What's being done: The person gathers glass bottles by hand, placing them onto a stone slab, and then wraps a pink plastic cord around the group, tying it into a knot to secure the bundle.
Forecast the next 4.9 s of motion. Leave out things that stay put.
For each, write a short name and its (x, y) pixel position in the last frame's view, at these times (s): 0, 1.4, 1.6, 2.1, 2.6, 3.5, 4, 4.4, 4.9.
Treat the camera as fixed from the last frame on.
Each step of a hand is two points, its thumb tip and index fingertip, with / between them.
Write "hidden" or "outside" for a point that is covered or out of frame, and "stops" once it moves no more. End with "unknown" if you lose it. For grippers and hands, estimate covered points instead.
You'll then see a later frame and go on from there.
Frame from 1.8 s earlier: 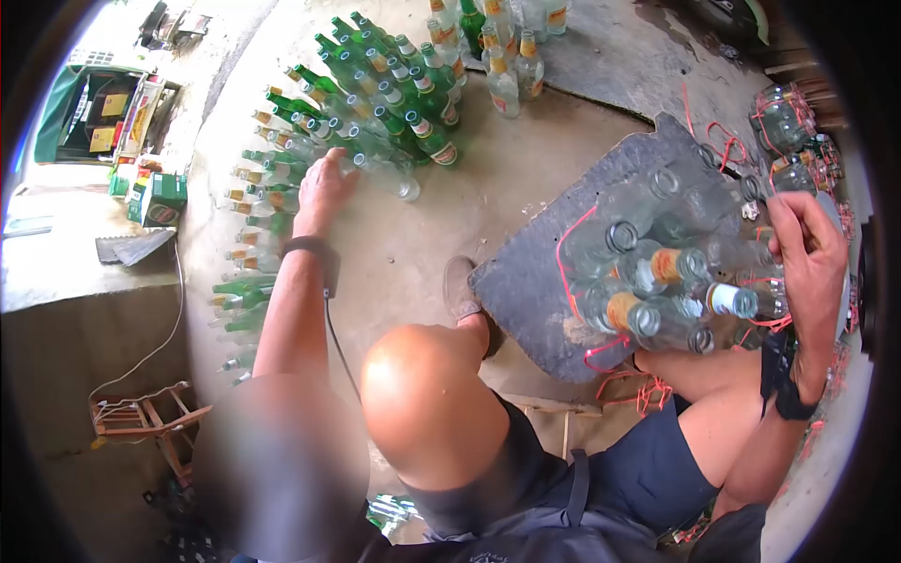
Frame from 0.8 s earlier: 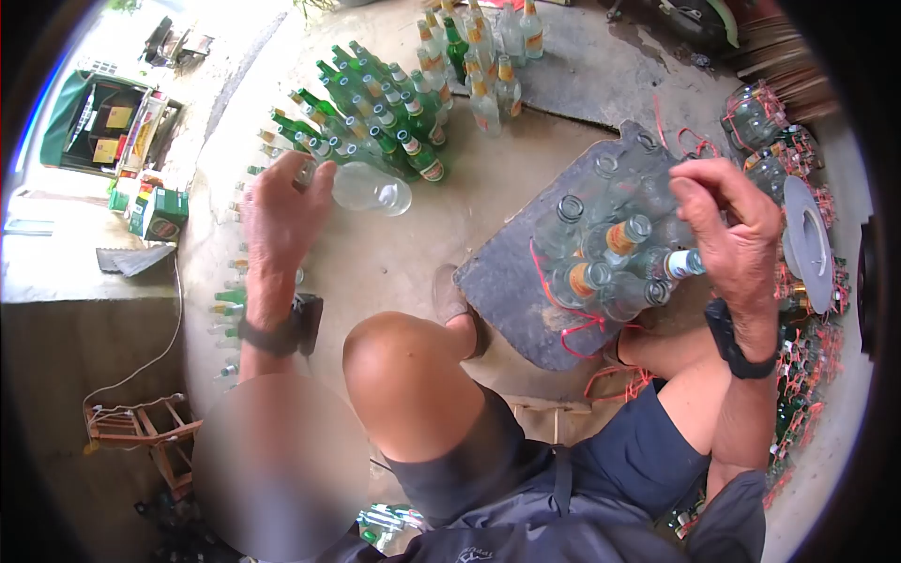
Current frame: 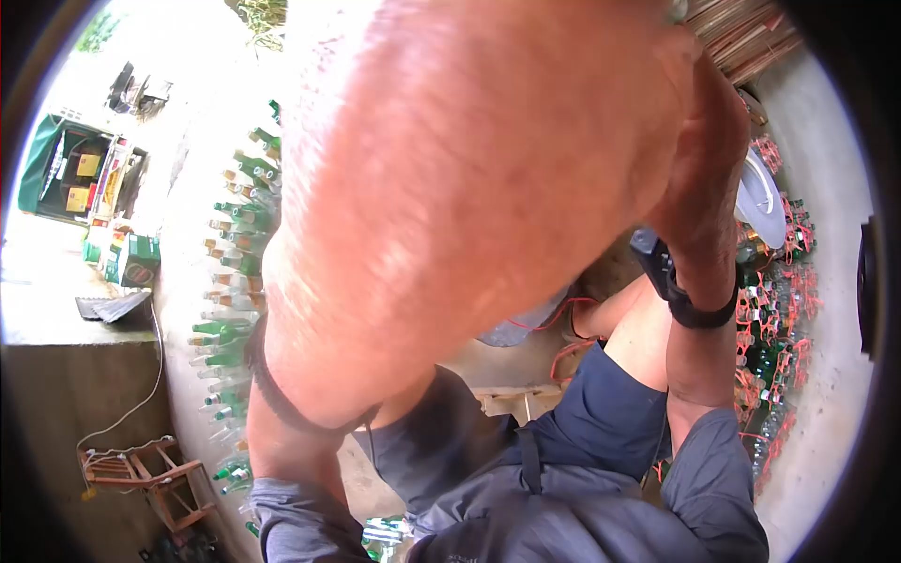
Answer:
clear glass bottle: hidden (577, 139) (575, 143) (566, 165) (564, 178) (562, 185) stops
pink plastic cord: (542, 321) (542, 321) (542, 321) (542, 321) (542, 321) (542, 321) (542, 321) (531, 289) (535, 293)
left hand: (549, 60)/(519, 21) (540, 193)/(532, 170) (541, 192)/(532, 172) unknown
right hand: (592, 100)/(615, 38) (567, 129)/(587, 109) (562, 139)/(580, 113) (561, 170)/(568, 147) (560, 167)/(572, 154) (557, 165)/(569, 158) (595, 158)/(604, 157) (514, 334)/(526, 306) (520, 329)/(534, 334)

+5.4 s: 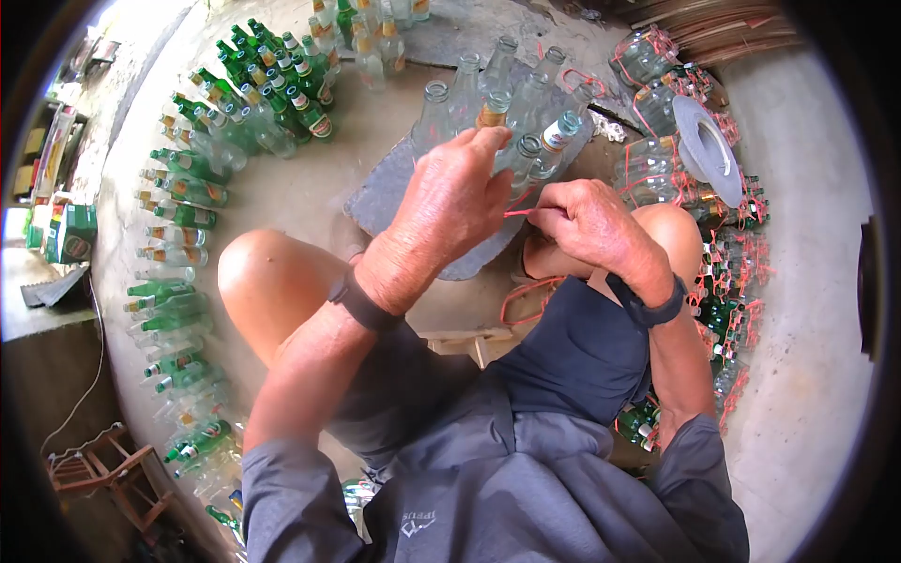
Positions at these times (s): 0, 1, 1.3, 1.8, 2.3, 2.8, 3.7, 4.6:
pink plastic cord: (518, 213) (525, 144) (526, 139) (536, 151) (538, 163) (544, 174) (584, 159) (600, 93)
left hand: (500, 171)/(506, 140) (531, 172)/(514, 146) (530, 172)/(513, 149) (527, 175)/(510, 146) (526, 175)/(510, 144) (515, 192)/(507, 156) (535, 193)/(533, 180) (523, 175)/(521, 180)
right hand: (548, 214)/(553, 217) (531, 127)/(540, 126) (536, 121)/(550, 120) (548, 139)/(560, 141) (553, 175)/(559, 170) (557, 203)/(572, 199) (650, 148)/(660, 152) (692, 52)/(693, 73)

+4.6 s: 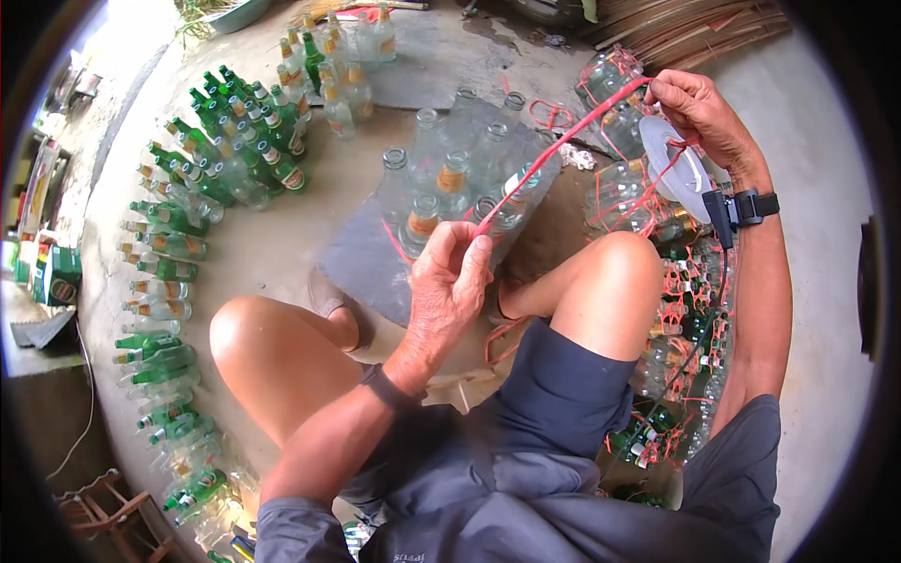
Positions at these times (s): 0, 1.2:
pink plastic cord: (560, 142) (386, 145)
left hand: (485, 238)/(484, 242) (415, 224)/(437, 231)
right hand: (654, 85)/(656, 106) (444, 87)/(461, 85)

